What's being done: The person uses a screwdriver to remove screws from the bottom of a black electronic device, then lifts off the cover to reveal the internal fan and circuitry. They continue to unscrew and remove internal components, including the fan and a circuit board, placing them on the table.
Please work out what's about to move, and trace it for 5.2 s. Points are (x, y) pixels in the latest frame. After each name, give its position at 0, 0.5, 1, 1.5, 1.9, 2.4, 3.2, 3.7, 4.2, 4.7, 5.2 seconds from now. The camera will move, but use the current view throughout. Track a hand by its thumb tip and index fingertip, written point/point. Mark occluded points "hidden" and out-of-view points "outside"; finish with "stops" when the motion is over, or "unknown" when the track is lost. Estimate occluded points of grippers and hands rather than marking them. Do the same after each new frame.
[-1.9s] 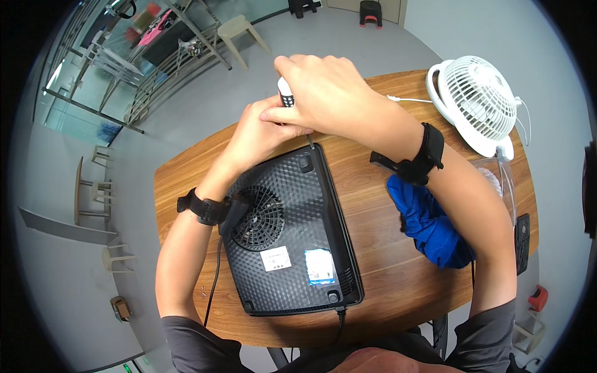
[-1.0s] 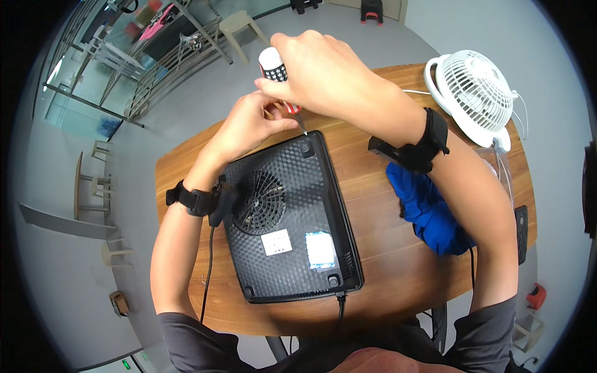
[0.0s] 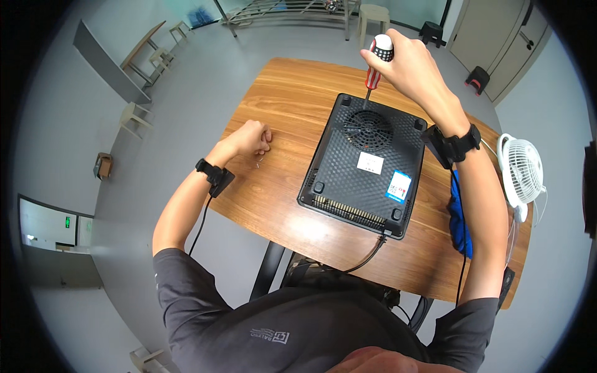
red and white screwdriver: (375, 71) (366, 72) (368, 64) (352, 60) (345, 71) stops
left hand: (268, 144)/(268, 142) (261, 157)/(261, 153) (258, 150)/(260, 145) (334, 84)/(342, 79) (336, 92)/(346, 94) (340, 93)/(344, 95) (344, 94)/(342, 92) (344, 96)/(342, 94) (344, 93)/(341, 88) (349, 77)/(341, 73) (347, 78)/(343, 74)
right hand: (364, 53)/(385, 53) (356, 55)/(379, 55) (358, 48)/(379, 49) (343, 50)/(362, 46) (333, 59)/(352, 54) (332, 58)/(350, 53) (329, 62)/(349, 58) (328, 65)/(347, 59) (340, 60)/(351, 58) stops

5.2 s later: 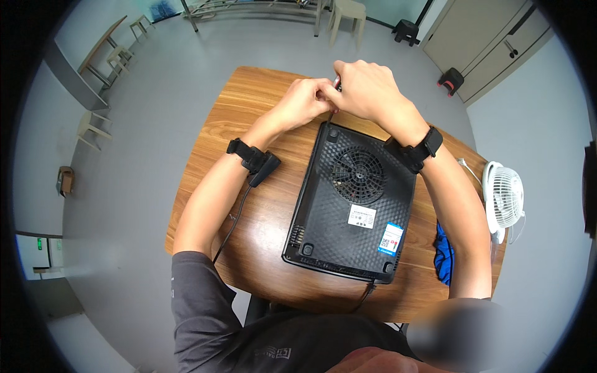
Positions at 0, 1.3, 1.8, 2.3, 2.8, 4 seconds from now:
right hand: (334, 85)/(347, 82) (331, 85)/(346, 85) (333, 79)/(345, 71) (329, 80)/(339, 71) (330, 77)/(345, 77) (329, 78)/(339, 75)

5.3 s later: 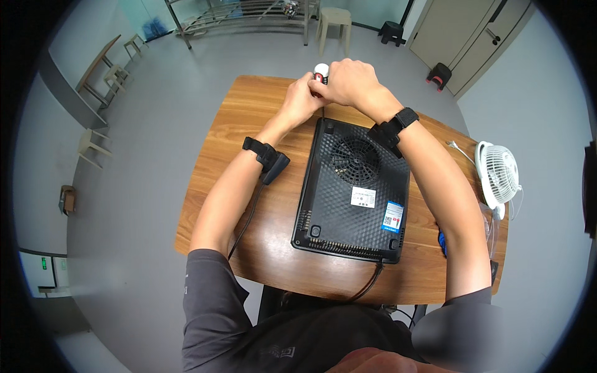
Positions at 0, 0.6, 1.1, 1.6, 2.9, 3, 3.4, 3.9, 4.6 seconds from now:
red and white screwdriver: (322, 85) (329, 90) (334, 87) (333, 88) (332, 87) (334, 87) (333, 85) (332, 90) (327, 149)
small silver screw: hidden hidden hidden hidden hidden hidden hidden (320, 122) (294, 169)
left hand: (329, 97)/(322, 84) (334, 106)/(323, 99) (337, 106)/(329, 96) (339, 105)/(325, 96) (328, 102)/(326, 92) (331, 104)/(326, 94) (335, 100)/(323, 92) (310, 124)/(309, 114) (291, 170)/(287, 166)
right hand: (314, 82)/(337, 83) (325, 84)/(338, 74) (322, 85)/(342, 71) (326, 83)/(344, 78) (326, 86)/(341, 72) (326, 84)/(343, 72) (327, 81)/(345, 74) (327, 77)/(343, 75) (322, 121)/(339, 118)

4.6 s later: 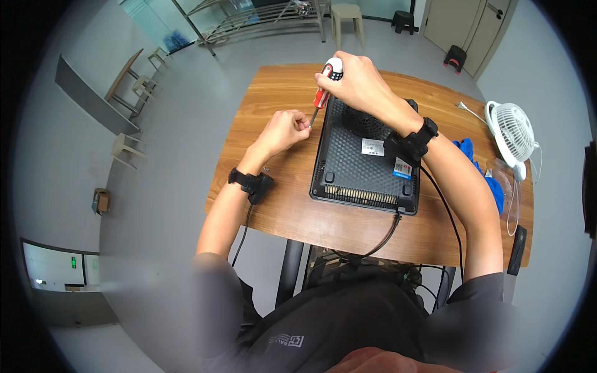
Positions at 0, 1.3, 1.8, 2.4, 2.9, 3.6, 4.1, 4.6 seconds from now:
red and white screwdriver: (324, 92) (401, 340) (493, 369) (463, 196) (457, 189) (477, 204) stops
small silver screw: (309, 129) (263, 159) (262, 159) hidden hidden hidden hidden hidden
left hand: (306, 130)/(303, 128) (260, 164)/(256, 160) (260, 153)/(257, 149) (337, 163)/(319, 140) (337, 170)/(319, 142) (331, 169)/(318, 140) (329, 170)/(318, 143) (326, 167)/(317, 141)
right hand: (319, 75)/(335, 74) (366, 84)/(383, 89) (418, 82)/(430, 92) (443, 146)/(455, 151) (436, 152)/(450, 148) (402, 106)/(416, 98) (401, 102)/(412, 101) (399, 92)/(412, 91)

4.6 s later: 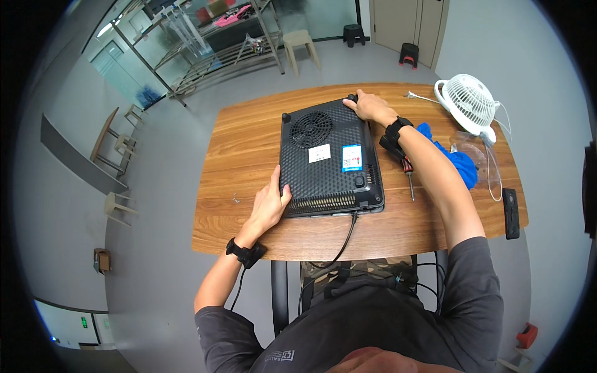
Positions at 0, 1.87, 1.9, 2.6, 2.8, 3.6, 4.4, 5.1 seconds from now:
black induction cooker base housing: (326, 156) (253, 138) (246, 139) (235, 150) (240, 146) (330, 161) stops
left hand: (287, 186)/(276, 165) (245, 118)/(232, 105) (240, 119)/(230, 106) (188, 140)/(192, 135) (180, 145)/(185, 139) (281, 174)/(283, 176) (280, 170)/(282, 170) (282, 169)/(283, 168)
right hand: (343, 100)/(358, 96) (269, 57)/(287, 56) (276, 63)/(292, 64) (282, 146)/(300, 156) (285, 136)/(300, 147) (371, 138)/(379, 144) (373, 148)/(383, 155) (372, 148)/(383, 158)

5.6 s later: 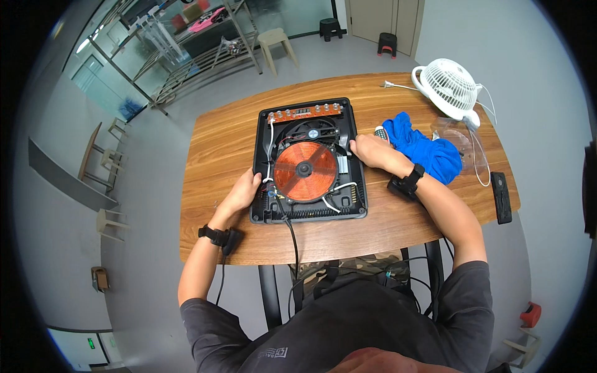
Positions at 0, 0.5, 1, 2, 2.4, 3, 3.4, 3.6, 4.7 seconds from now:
red and white screwdriver: (382, 134) (382, 134) (382, 134) (375, 161) (355, 114) (289, 147) (300, 137) (301, 136) (300, 127)
left hand: (260, 173)/(262, 171) (261, 174)/(265, 172) (260, 174)/(263, 173) (261, 172)/(264, 173) (263, 170)/(256, 175) (326, 138)/(319, 124) (332, 130)/(329, 123) (332, 130)/(329, 123) (332, 129)/(322, 120)
right hand: (350, 144)/(361, 151) (350, 143)/(361, 148) (351, 144)/(360, 150) (367, 141)/(380, 136) (365, 81)/(378, 74) (308, 109)/(320, 94) (312, 111)/(325, 96) (313, 110)/(327, 96) (303, 97)/(323, 92)

